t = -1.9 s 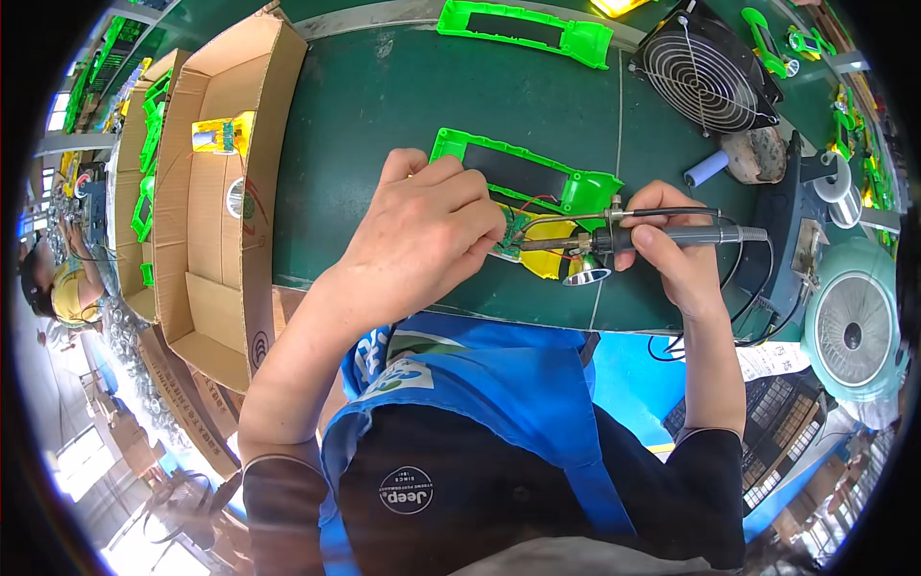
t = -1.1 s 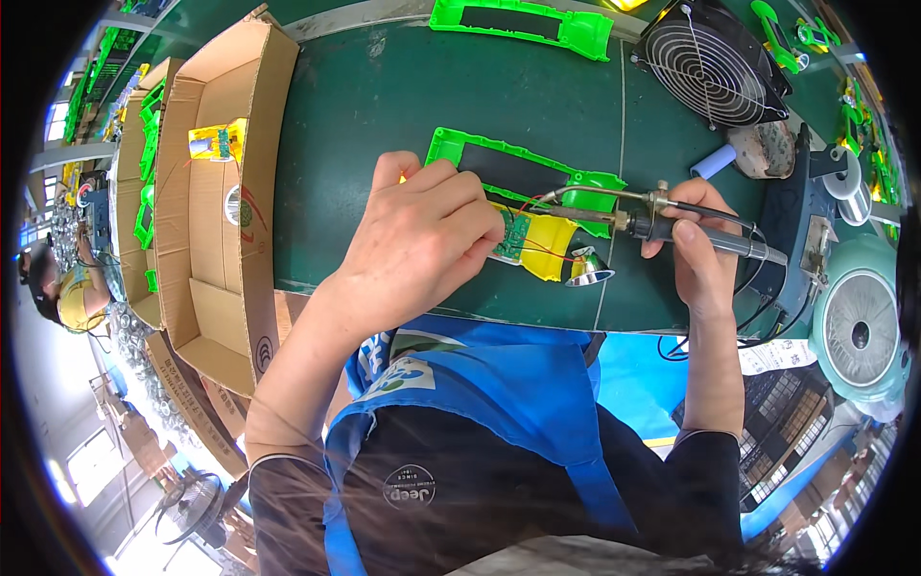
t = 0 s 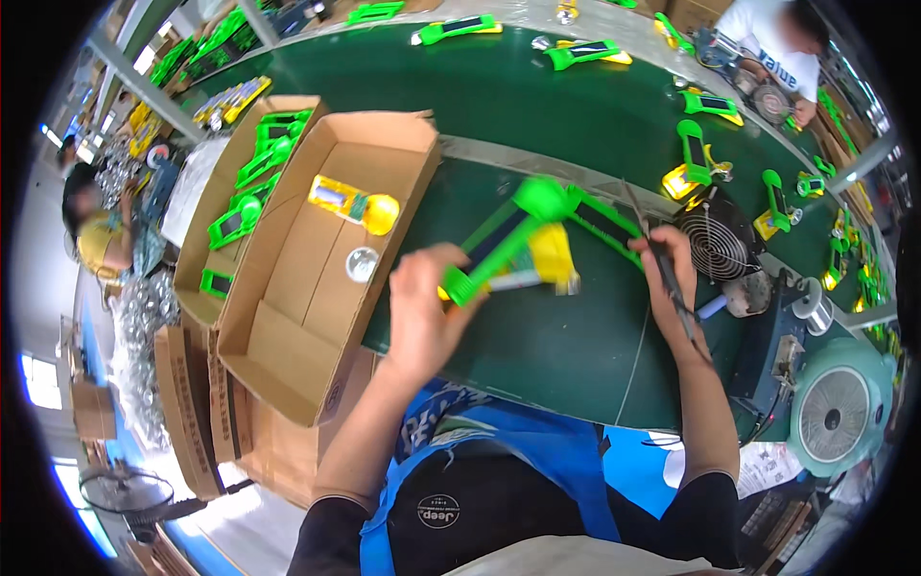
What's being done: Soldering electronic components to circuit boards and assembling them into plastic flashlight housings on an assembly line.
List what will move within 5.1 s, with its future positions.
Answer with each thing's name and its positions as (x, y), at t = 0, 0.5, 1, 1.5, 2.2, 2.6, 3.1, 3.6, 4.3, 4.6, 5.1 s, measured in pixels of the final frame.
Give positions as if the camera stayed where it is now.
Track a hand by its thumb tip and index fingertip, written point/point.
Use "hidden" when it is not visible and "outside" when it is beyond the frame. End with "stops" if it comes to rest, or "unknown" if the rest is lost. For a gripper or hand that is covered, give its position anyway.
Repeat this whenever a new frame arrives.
soldering iron: (665, 271) (667, 315) (659, 292) (770, 381) (674, 365) (659, 370) (653, 372) (660, 370) (675, 335) (664, 288) (672, 329)
green flashlight housing half: (504, 239) (592, 102) (593, 119) stops
yellow flashlight half with circuit board: (525, 265) (602, 119) (588, 140) stops
green flashlight housing half: (604, 223) (615, 262) (585, 252) (591, 254) (591, 254) (591, 254) (591, 254) (591, 254) (591, 254) (589, 255) (605, 309)
yellow flashlight half with circuit board: (353, 203) (353, 203) (365, 207) (527, 274) (581, 314) (578, 316) (579, 313) (581, 314) (578, 315) (555, 324) (555, 324)
left hand: (476, 293)/(462, 261) (578, 135)/(569, 96) (335, 214)/(348, 190) (475, 290)/(499, 252) (572, 307)/(582, 296) (558, 318)/(567, 313) (561, 318)/(567, 313) (560, 317)/(567, 312) (552, 317)/(559, 314) (597, 324)/(604, 312) (546, 280)/(552, 278)
right hand: (643, 254)/(654, 235) (648, 308)/(669, 291) (643, 282)/(650, 264) (781, 414)/(786, 396) (682, 362)/(679, 351) (654, 364)/(658, 356) (648, 366)/(653, 358) (658, 367)/(661, 357) (668, 342)/(680, 324) (647, 288)/(662, 269) (662, 336)/(674, 319)

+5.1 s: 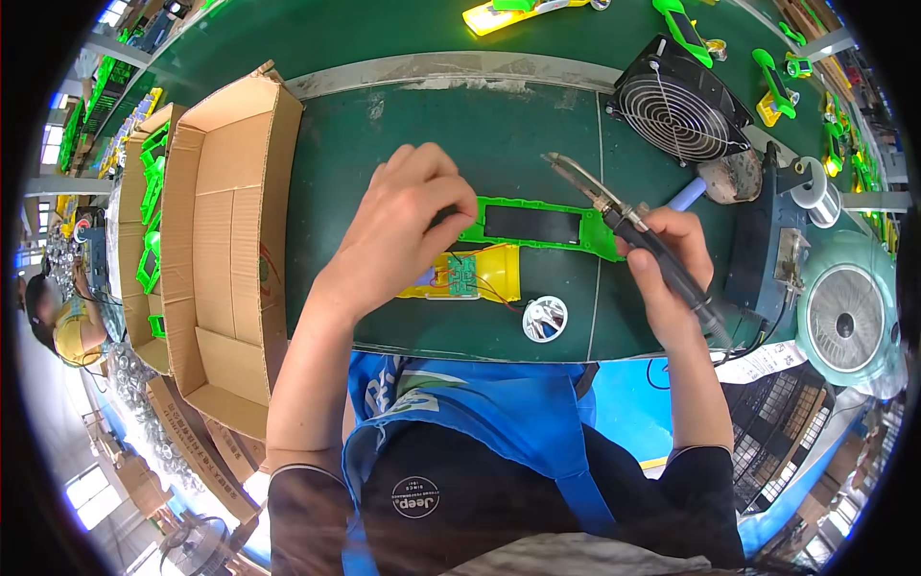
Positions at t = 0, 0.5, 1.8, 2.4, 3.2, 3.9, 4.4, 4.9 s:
soldering iron: (640, 240) (638, 226) (605, 243) (600, 245) (654, 254) (658, 232) (612, 220) (652, 252)
green flashlight housing half: (544, 228) (547, 230) (524, 236) (526, 235) (536, 234) (538, 233) (520, 252) (541, 256)
left hand: (454, 210)/(460, 207) (480, 227)/(481, 219) (458, 230)/(462, 229) (456, 229)/(460, 231) (460, 224)/(461, 227) (478, 266)/(484, 248) (512, 259)/(519, 254) (506, 259)/(513, 257)
right hand: (628, 252)/(642, 226) (658, 215)/(639, 206) (590, 229)/(592, 228) (590, 232)/(593, 226) (663, 248)/(659, 233) (674, 235)/(666, 212) (635, 226)/(619, 203) (646, 244)/(642, 236)

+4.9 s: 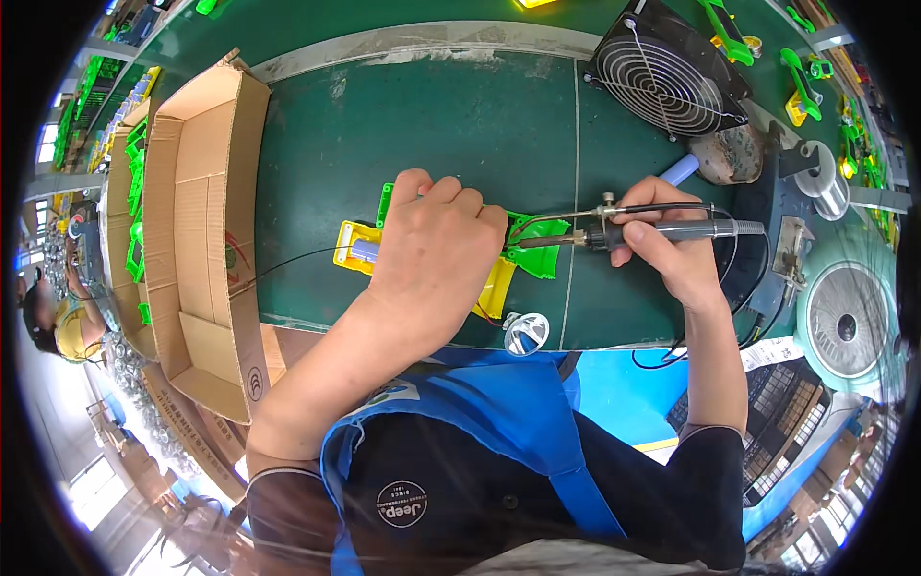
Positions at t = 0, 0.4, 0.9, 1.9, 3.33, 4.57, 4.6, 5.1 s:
soldering iron: (633, 235) (626, 234) (654, 251) (667, 242) (623, 266) (591, 280) (592, 280) (643, 269)
green flashlight housing half: (507, 236) (506, 238) (511, 238) (512, 239) (471, 219) stops
yellow flashlight half with circuit board: (427, 266) (427, 266) (427, 266) (427, 266) (450, 289) (464, 289) stops
left hand: (470, 239)/(477, 237) (469, 239)/(472, 238) (479, 231)/(473, 237) (475, 235)/(479, 234) (420, 290)/(424, 287) (433, 287)/(431, 288) stops
right hand: (626, 226)/(623, 217) (608, 233)/(609, 222) (656, 249)/(651, 234) (687, 255)/(681, 226) (624, 259)/(616, 242) (576, 275)/(580, 258) (576, 276)/(580, 257) (664, 267)/(646, 248)

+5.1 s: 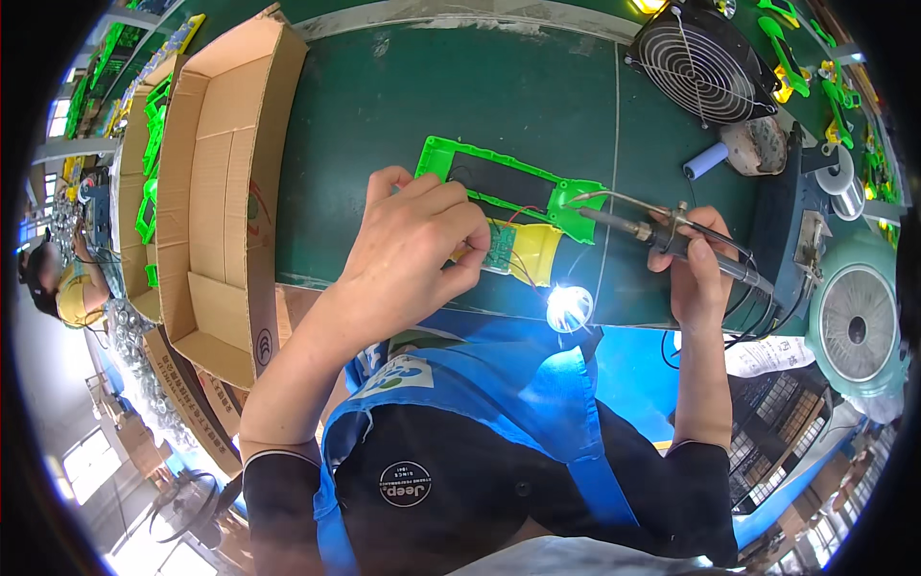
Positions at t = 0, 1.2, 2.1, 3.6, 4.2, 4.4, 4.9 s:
soldering iron: (676, 245) (694, 238) (707, 234) (719, 195) (686, 159) (679, 185) (707, 232)
green flashlight housing half: (509, 186) (509, 186) (457, 199) outside stops
yellow flashlight half with circuit board: (504, 249) (476, 227) (485, 247) outside stops
shallow cardboard tray: (223, 199) (223, 199) (223, 199) (132, 355) (288, 392) (170, 440) (158, 379)
left hand: (467, 252)/(463, 253) (478, 261)/(507, 230) (418, 266)/(418, 218) (227, 443)/(218, 416) (334, 491)/(332, 477) (252, 503)/(251, 491) (205, 471)/(204, 459)
right hand: (698, 243)/(679, 226) (722, 237)/(699, 221) (725, 234)/(708, 215) (735, 213)/(724, 192) (710, 163)/(689, 151) (702, 185)/(688, 171) (729, 239)/(719, 210)

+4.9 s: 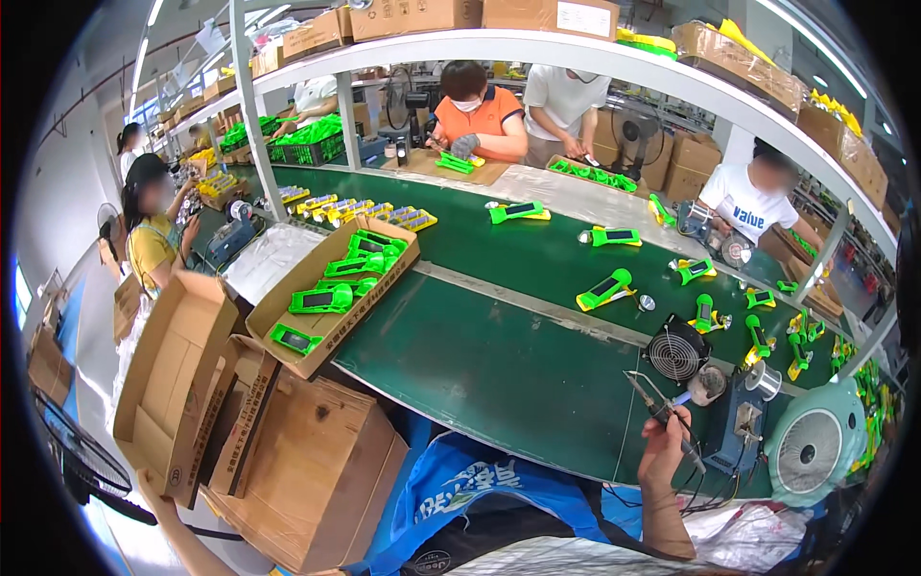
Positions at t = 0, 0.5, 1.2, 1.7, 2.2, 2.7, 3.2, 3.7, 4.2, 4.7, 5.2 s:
soldering iron: (666, 418) (717, 370) (656, 377) (629, 402) (621, 406) (620, 395) (625, 397) (624, 398) (627, 402) (672, 415) (669, 415)
shallow cardboard tray: (173, 382) (291, 489) (320, 425) stops
bunch of green housing halves: (350, 271) (350, 271) (350, 271) (364, 266) (368, 274) (336, 287) (332, 301) (330, 298) (397, 250) (585, 338) (583, 335)
left hand: (140, 470)/(146, 465) (255, 561)/(254, 554) (261, 369)/(263, 355) (321, 311)/(340, 284) (347, 299)/(359, 258) (309, 309)/(330, 262) (324, 323)/(328, 279) (323, 320)/(330, 268) (365, 268)/(390, 220) (564, 371)/(603, 320) (551, 371)/(589, 333)
right hand: (676, 415)/(672, 408) (733, 398)/(722, 377) (670, 388)/(656, 379) (638, 399)/(636, 395) (630, 401)/(628, 402) (634, 393)/(629, 390) (640, 397)/(633, 387) (638, 396)/(630, 393) (642, 399)/(633, 400) (688, 419)/(682, 420) (686, 418)/(680, 418)

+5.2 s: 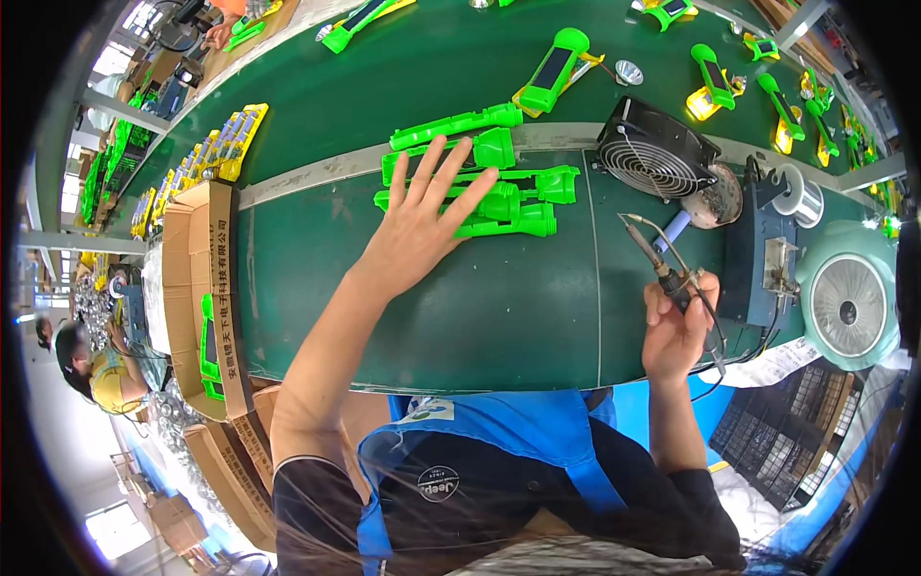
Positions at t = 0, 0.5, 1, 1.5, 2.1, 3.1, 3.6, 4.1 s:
soldering iron: (673, 285) (683, 297) (571, 272) (559, 255) (551, 221) (629, 324) (606, 335) (603, 334)
bunch of green housing halves: (482, 176) (470, 188) (470, 174) (464, 203) stops
yellow flashlight half with circuit board: (245, 140) (245, 140) (245, 140) (259, 126) (341, 309) (503, 296) (510, 299) (511, 298)
left hand: (463, 240)/(490, 169) (463, 252)/(514, 220) (456, 163)/(460, 122) (263, 149)/(240, 133) (353, 340)/(349, 285) (490, 317)/(499, 311) (486, 310)/(488, 302) (488, 311)/(489, 300)
right hand: (703, 300)/(691, 285) (710, 313)/(699, 294) (572, 291)/(585, 263) (553, 291)/(578, 257) (546, 225)/(555, 206) (627, 324)/(631, 312) (593, 334)/(608, 322) (590, 337)/(605, 323)

